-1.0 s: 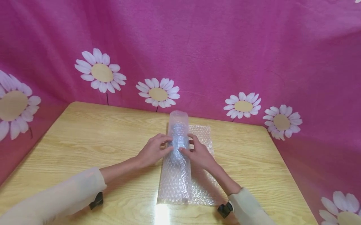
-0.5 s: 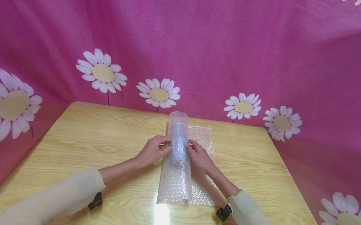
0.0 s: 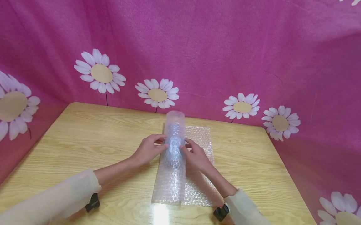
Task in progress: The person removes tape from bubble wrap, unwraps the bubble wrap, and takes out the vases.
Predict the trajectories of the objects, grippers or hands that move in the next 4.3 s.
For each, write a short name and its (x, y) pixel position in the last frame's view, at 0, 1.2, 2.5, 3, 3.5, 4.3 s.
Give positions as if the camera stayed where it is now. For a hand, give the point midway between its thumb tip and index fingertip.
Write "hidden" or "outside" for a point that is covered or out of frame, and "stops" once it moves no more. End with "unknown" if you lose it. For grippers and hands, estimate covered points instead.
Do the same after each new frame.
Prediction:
light blue ceramic vase: (174, 146) (170, 146) (167, 145) (166, 145) (161, 145) (160, 145)
clear bubble wrap sheet: (181, 164) (178, 164) (176, 164) (175, 163) (173, 163) (172, 163)
left hand: (171, 140) (169, 139) (165, 139) (164, 138) (159, 137) (159, 137)
right hand: (185, 140) (179, 142) (177, 140) (175, 141) (170, 140) (172, 142)

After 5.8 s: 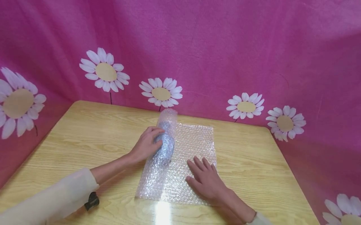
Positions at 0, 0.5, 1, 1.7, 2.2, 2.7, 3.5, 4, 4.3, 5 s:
left hand: (167, 135) (171, 136) (175, 135) (173, 134) (167, 128) (161, 126) (152, 125) (145, 125) (143, 124) (139, 124)

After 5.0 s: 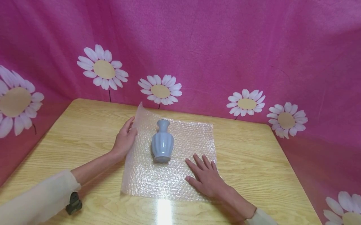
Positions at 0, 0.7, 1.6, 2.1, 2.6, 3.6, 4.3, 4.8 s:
left hand: (138, 122) (139, 124) (139, 128) (143, 132) (144, 135) (153, 134) (159, 133) (163, 133)

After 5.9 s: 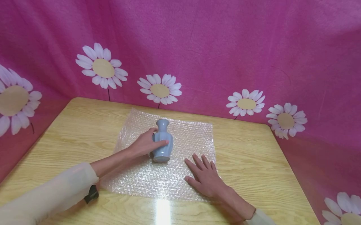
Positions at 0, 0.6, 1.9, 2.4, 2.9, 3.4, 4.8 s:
light blue ceramic vase: (162, 141) (162, 141) (161, 143) (162, 143) (162, 147) stops
left hand: (166, 134) (168, 135) (166, 138) (167, 140) (167, 143) (168, 146) (165, 145)

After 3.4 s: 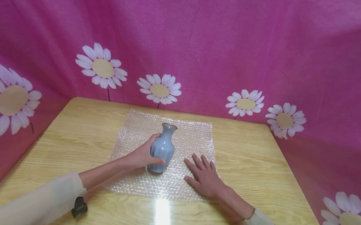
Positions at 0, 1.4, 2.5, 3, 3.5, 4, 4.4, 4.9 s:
light blue ceramic vase: (162, 149) (160, 148) (146, 127) (137, 117) (131, 113) (128, 111) (126, 110) (122, 109)
left hand: (167, 146) (164, 145) (150, 125) (142, 116) (136, 113) (133, 111) (131, 110) (128, 108)

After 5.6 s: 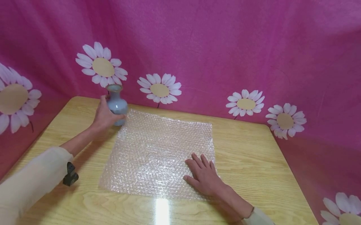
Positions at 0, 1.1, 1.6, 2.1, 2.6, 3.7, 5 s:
light blue ceramic vase: (117, 106) (112, 104) (112, 105) (112, 106) (111, 106) (107, 106) (107, 106)
left hand: (122, 105) (118, 105) (118, 105) (118, 106) (117, 106) (113, 106) (112, 108)

